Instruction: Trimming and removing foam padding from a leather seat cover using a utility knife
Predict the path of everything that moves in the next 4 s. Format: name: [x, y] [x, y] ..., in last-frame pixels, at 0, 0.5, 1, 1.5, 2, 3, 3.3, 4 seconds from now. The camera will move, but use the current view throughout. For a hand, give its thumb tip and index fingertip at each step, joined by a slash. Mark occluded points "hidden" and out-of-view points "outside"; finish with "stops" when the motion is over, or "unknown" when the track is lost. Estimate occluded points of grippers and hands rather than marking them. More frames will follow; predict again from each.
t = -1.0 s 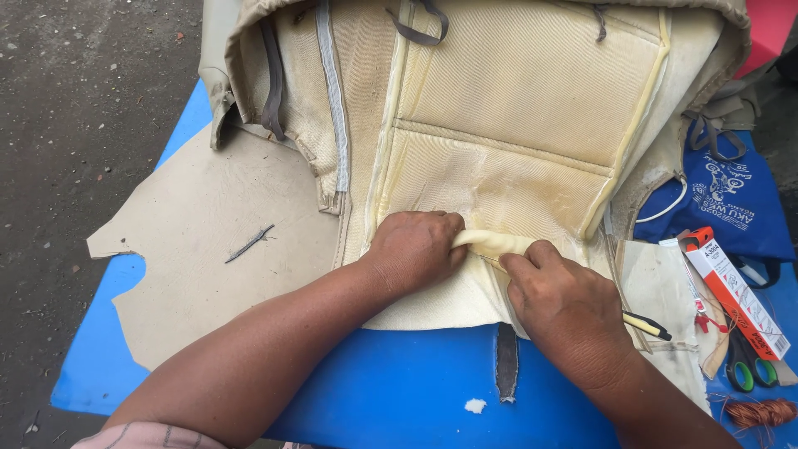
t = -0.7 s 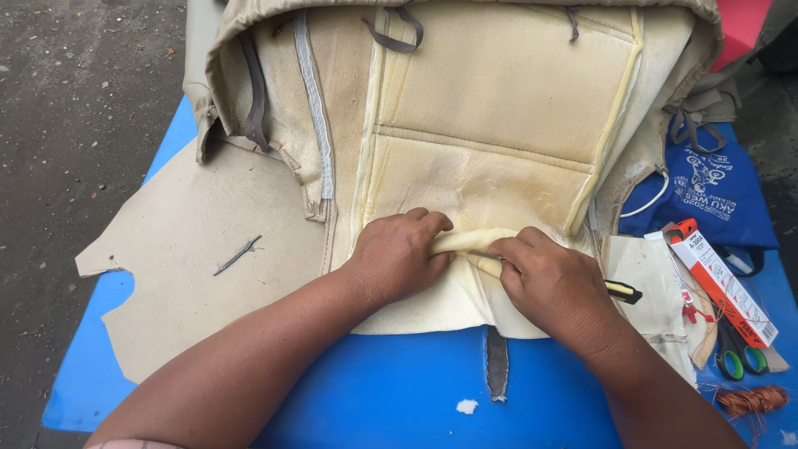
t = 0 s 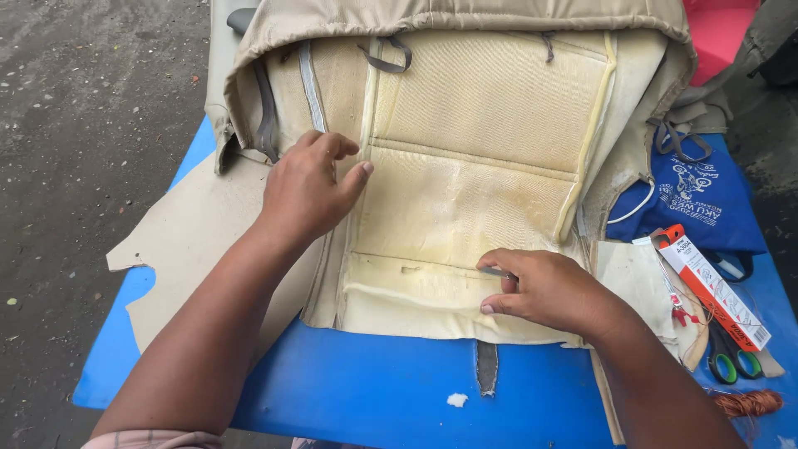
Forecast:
beige foam-backed leather seat cover: [468, 160] [470, 162] [470, 161] [472, 160] [469, 162] [440, 169] stops
yellow and black utility knife: [506, 276] [498, 277] [492, 272] [496, 273] [496, 272] [605, 269] [586, 295] [548, 342]
left hand: [364, 170]/[352, 155] [338, 157]/[295, 119] [343, 169]/[306, 125] [349, 167]/[311, 125] [346, 170]/[312, 130] [448, 326]/[459, 298] [503, 359]/[511, 337] [519, 331]/[517, 328]
right hand: [488, 308]/[481, 266] [484, 323]/[480, 273] [482, 322]/[481, 273] [485, 321]/[483, 273] [480, 310]/[480, 274] [567, 294]/[564, 254] [572, 316]/[566, 271] [540, 362]/[548, 355]

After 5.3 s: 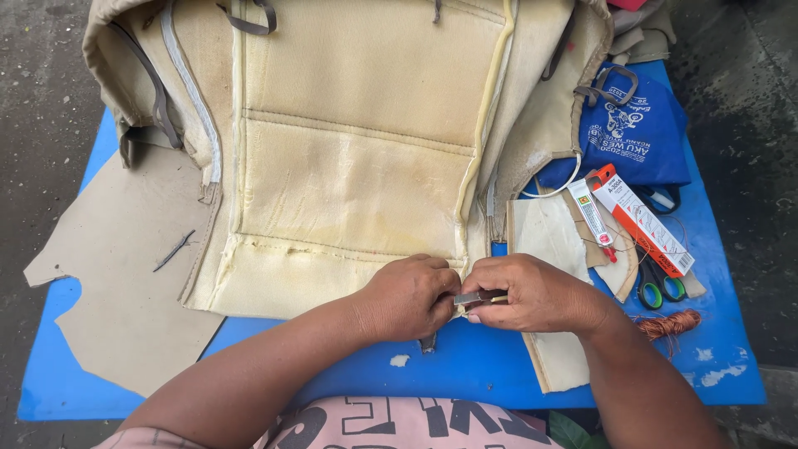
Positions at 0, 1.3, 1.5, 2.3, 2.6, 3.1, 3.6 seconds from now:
beige foam-backed leather seat cover: [355, 131] [354, 132] [354, 132] [346, 120] [345, 44] [327, 61] [329, 61]
yellow and black utility knife: [484, 297] [485, 318] [482, 320] [503, 155] [516, 48] [492, 206] [482, 226]
left hand: [456, 296]/[451, 296] [457, 284]/[454, 286] [452, 318]/[458, 300] [464, 293]/[452, 284] [462, 205]/[460, 205] [444, 197]/[460, 194] [450, 213]/[452, 212]
right hand: [466, 310]/[468, 309] [480, 317]/[488, 328] [477, 321]/[486, 327] [467, 133]/[481, 115] [479, 40]/[514, 45] [469, 209]/[460, 202] [489, 222]/[469, 223]

